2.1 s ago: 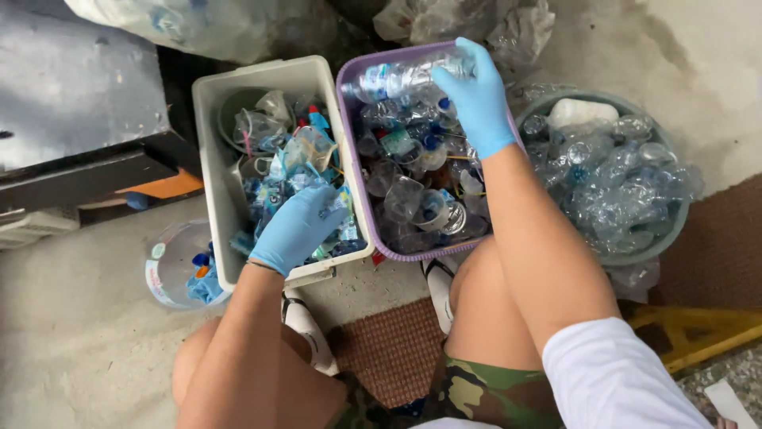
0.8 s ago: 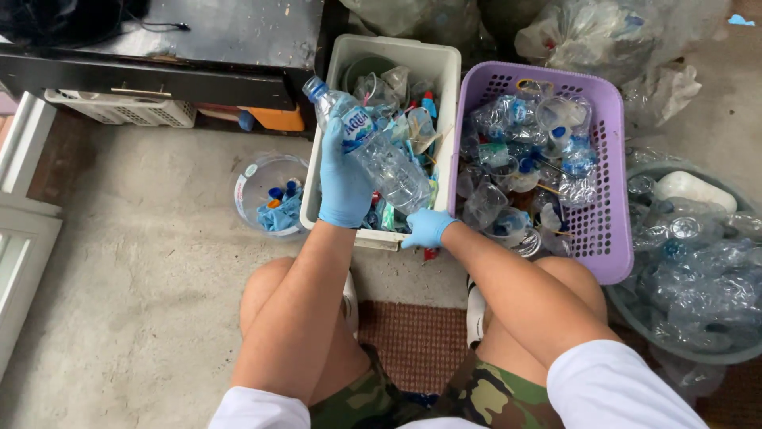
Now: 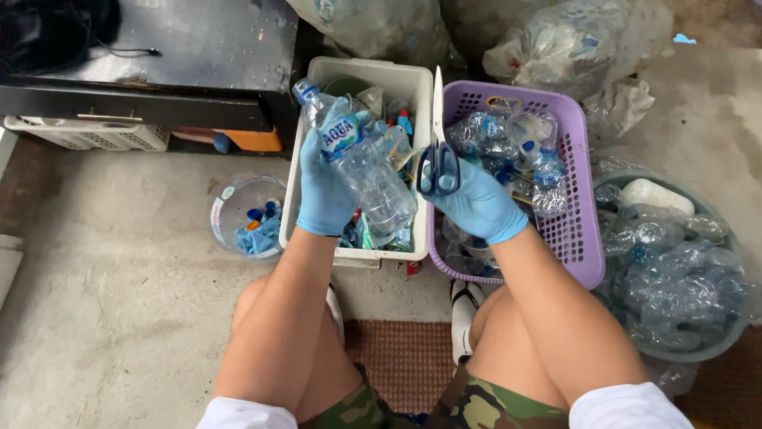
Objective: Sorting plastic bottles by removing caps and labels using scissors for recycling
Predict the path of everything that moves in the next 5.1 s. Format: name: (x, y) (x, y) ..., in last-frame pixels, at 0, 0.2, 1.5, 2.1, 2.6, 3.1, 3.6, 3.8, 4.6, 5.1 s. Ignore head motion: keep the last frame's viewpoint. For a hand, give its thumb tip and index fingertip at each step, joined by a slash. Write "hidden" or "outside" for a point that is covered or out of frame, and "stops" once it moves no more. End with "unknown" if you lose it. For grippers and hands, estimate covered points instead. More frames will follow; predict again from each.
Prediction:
clear plastic water bottle: (358, 161) (356, 162) (352, 162) (323, 148) (343, 151) (400, 171) (411, 159) (406, 160) (413, 161) (399, 166)
scissors with dark blue handles: (438, 149) (424, 163) (402, 207) (408, 201) hidden hidden hidden hidden hidden hidden
blue Aqua bottle label: (341, 136) (339, 137) (343, 142) (311, 132) (339, 138) (395, 157) (407, 153) (403, 154) (406, 150) (385, 153)
left hand: (316, 126)/(350, 101) (319, 131)/(351, 112) (334, 129)/(327, 99) (295, 114)/(289, 97) (333, 125)/(328, 100) (383, 142)/(372, 123) (411, 170)/(389, 161) (403, 166)/(392, 162) (365, 148)/(367, 156) (360, 149)/(361, 158)
right hand: (438, 181)/(433, 157) (427, 205)/(421, 167) (401, 225)/(394, 208) (413, 214)/(410, 204) (409, 236)/(405, 238) (400, 204)/(414, 141) (399, 198)/(432, 133) (395, 200)/(430, 137) (408, 193)/(433, 137) (420, 187)/(416, 145)

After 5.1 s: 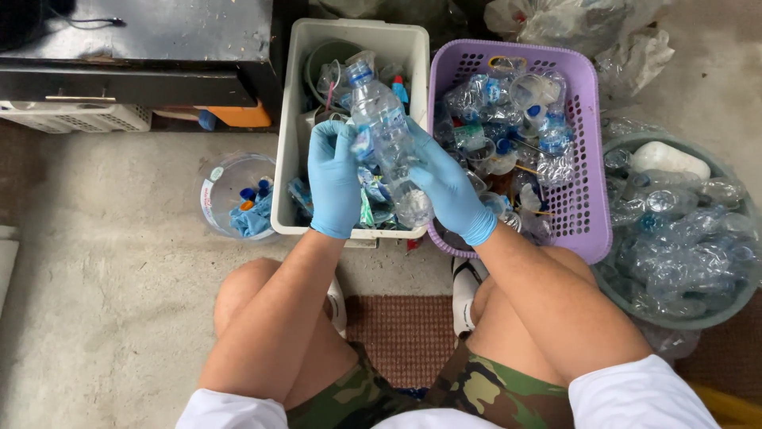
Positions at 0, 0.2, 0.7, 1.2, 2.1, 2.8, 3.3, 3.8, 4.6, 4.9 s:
clear plastic water bottle: (388, 143) (394, 131) (387, 132) (397, 141) (388, 133) (392, 128) (387, 126) (399, 144) (470, 95) (552, 91)
blue Aqua bottle label: (371, 129) (389, 120) (376, 124) (358, 126) (370, 144) (367, 134) (351, 131) (354, 129) (369, 124) hidden
left hand: (344, 125)/(346, 135) (346, 132)/(346, 128) (349, 127)/(351, 135) (354, 121)/(351, 134) (363, 129)/(354, 132) (366, 125)/(354, 125) (363, 126)/(358, 127) (362, 127)/(360, 133) (362, 136)/(359, 129) (398, 147)/(391, 150)
right hand: (411, 166)/(406, 118) (410, 163)/(417, 116) (399, 168)/(409, 116) (395, 174)/(406, 126) (386, 175)/(407, 119) (406, 169)/(412, 114) (404, 165)/(408, 115) (387, 180)/(409, 114) (468, 118)/(488, 93) (559, 104)/(542, 101)

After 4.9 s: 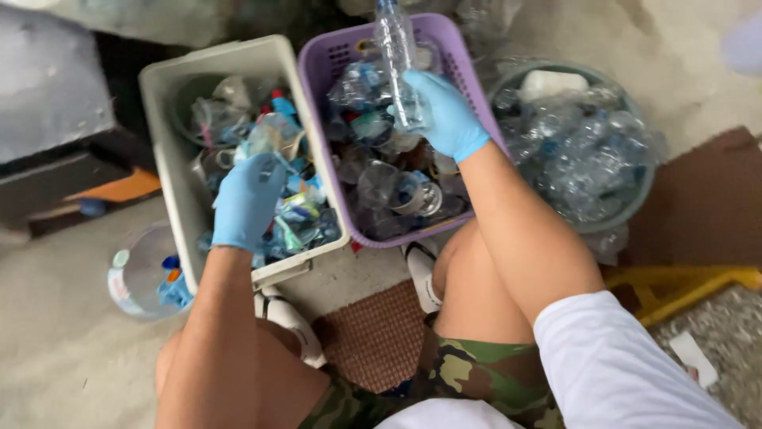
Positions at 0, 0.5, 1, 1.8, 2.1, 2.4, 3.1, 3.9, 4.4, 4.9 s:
clear plastic water bottle: (400, 66) (613, 110) (610, 136) hidden hidden hidden hidden hidden hidden hidden
crumpled clear plastic water bottle: (446, 110) (446, 110) (446, 110) (446, 110) (446, 110) (447, 104) (406, 85) (189, 192) (178, 195) (166, 218)
blue Aqua bottle label: (441, 97) (441, 97) (441, 97) (441, 97) (441, 97) (438, 88) (396, 64) (170, 179) (163, 175) (144, 197)
left hand: (280, 169)/(276, 174) (328, 167)/(324, 156) (343, 171)/(339, 154) (352, 207)/(349, 182) (355, 199)/(352, 174) (354, 197)/(354, 175) (350, 181)/(340, 153) (146, 170)/(148, 140) (119, 156)/(164, 121) (94, 171)/(156, 138)
right hand: (410, 76)/(398, 76) (589, 118)/(603, 114) (588, 136)/(602, 128) (456, 127)/(457, 148) (459, 124)/(464, 143) (449, 123)/(457, 135) (436, 113)/(444, 115) (282, 165)/(279, 176) (338, 210)/(328, 200) (323, 208)/(324, 204)

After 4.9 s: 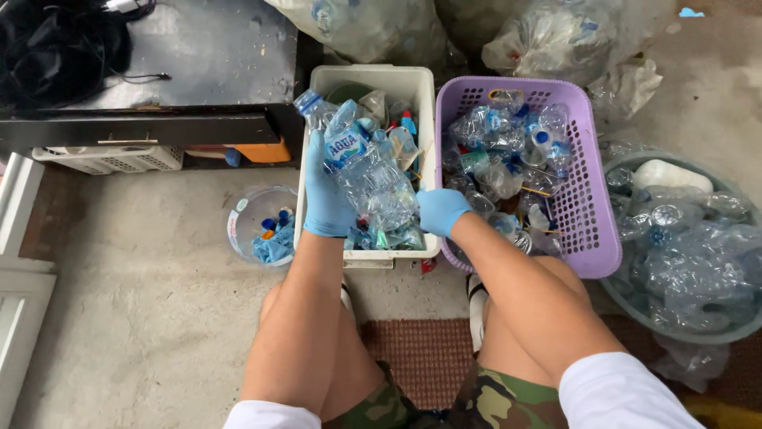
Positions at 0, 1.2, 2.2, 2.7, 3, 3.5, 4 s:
crumpled clear plastic water bottle: (360, 163) (392, 159) (382, 165) (362, 167) (362, 169) (389, 168) (425, 168)
scissors with dark blue handles: hidden (442, 200) (431, 203) (421, 208) (404, 230) (414, 236) (414, 236)
blue Aqua bottle label: (344, 145) (373, 140) (368, 145) (344, 150) (347, 153) (378, 155) (417, 158)
left hand: (317, 117)/(354, 109) (346, 127)/(375, 115) (343, 124)/(366, 121) (326, 137)/(331, 131) (329, 142)/(326, 136) (363, 140)/(360, 127) (421, 170)/(384, 142)
right hand: (421, 215)/(422, 213) (447, 211)/(437, 209) (435, 224)/(429, 208) (427, 221)/(423, 214) (402, 240)/(405, 239) (428, 169)/(420, 147) (427, 174)/(426, 154)

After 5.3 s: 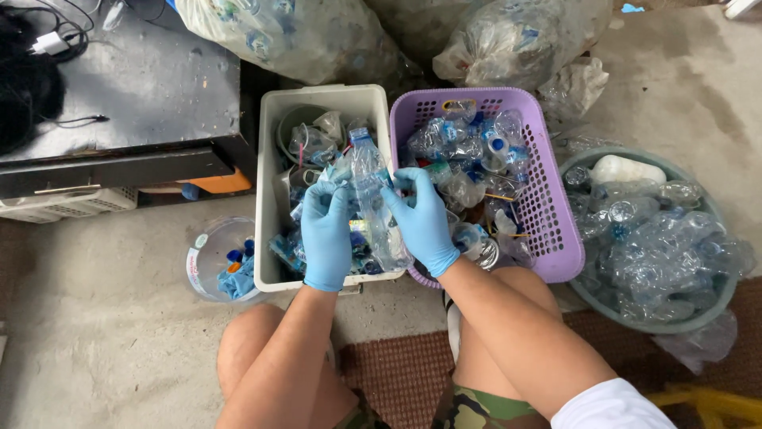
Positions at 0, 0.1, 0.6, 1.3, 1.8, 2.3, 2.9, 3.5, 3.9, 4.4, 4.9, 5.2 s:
crumpled clear plastic water bottle: (377, 199) (376, 200) (372, 201) (365, 196) (371, 179) (378, 168) (454, 152) (701, 209) (677, 216) hidden hidden hidden
blue Aqua bottle label: (357, 185) (350, 187) (339, 196) (338, 189) (338, 187) (315, 207) hidden hidden hidden hidden hidden hidden
left hand: (345, 186)/(337, 191) (355, 183)/(344, 191) (359, 191)/(338, 163) (360, 193)/(352, 189) (350, 189)/(343, 183) (328, 217)/(304, 213) (303, 156)/(288, 136) (331, 159)/(339, 146) (356, 159)/(364, 147) (413, 260)/(411, 236) (406, 274)/(403, 250) (388, 277)/(385, 251)
right hand: (389, 189)/(396, 178) (383, 193)/(389, 181) (374, 222)/(369, 190) (356, 238)/(366, 181) (376, 215)/(374, 172) (383, 191)/(386, 162) (456, 164)/(468, 148) (686, 225)/(721, 217) (666, 229)/(691, 218) (568, 186)/(581, 175) (515, 180)/(525, 175) (505, 179)/(528, 173)

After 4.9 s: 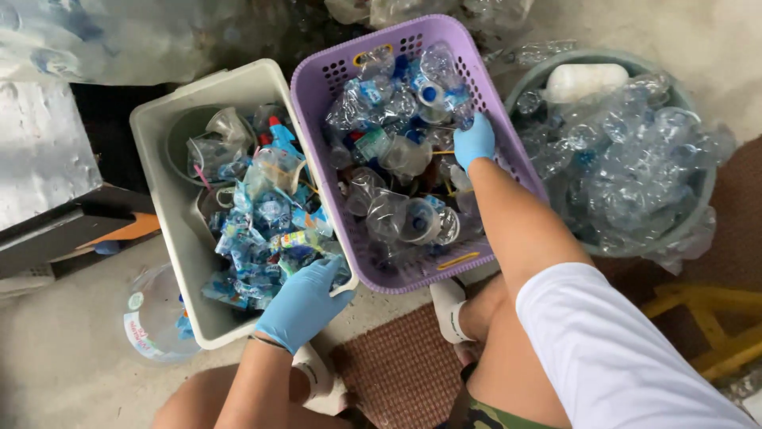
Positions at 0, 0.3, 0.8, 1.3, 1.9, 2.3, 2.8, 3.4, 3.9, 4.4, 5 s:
crushed clear bottle with blue label: (449, 83) (446, 83) (445, 72) (397, 51) (214, 279) (167, 284) (85, 341) (158, 293) (141, 319) (119, 340) (129, 302)
scissors with dark blue handles: (331, 264) (331, 264) (331, 264) (331, 264) (331, 264) (337, 263) (346, 262) (279, 276) (283, 293) (295, 280) (320, 244)
left hand: (352, 292)/(343, 261) (336, 297)/(328, 264) (331, 305)/(321, 272) (330, 290)/(319, 247) (250, 291)/(171, 246) (195, 284)/(111, 254) (45, 318)/(52, 301) (108, 279)/(129, 247) (99, 300)/(124, 276) (73, 341)/(104, 281) (93, 296)/(103, 269)
right hand: (459, 126)/(468, 116) (447, 128)/(471, 114) (447, 114)/(455, 117) (435, 77)/(440, 66) (273, 274)/(268, 225) (307, 302)/(332, 287) (347, 278)/(336, 254) (285, 338)/(255, 299) (284, 333)/(269, 320) (286, 319)/(280, 303) (320, 263)/(320, 254)

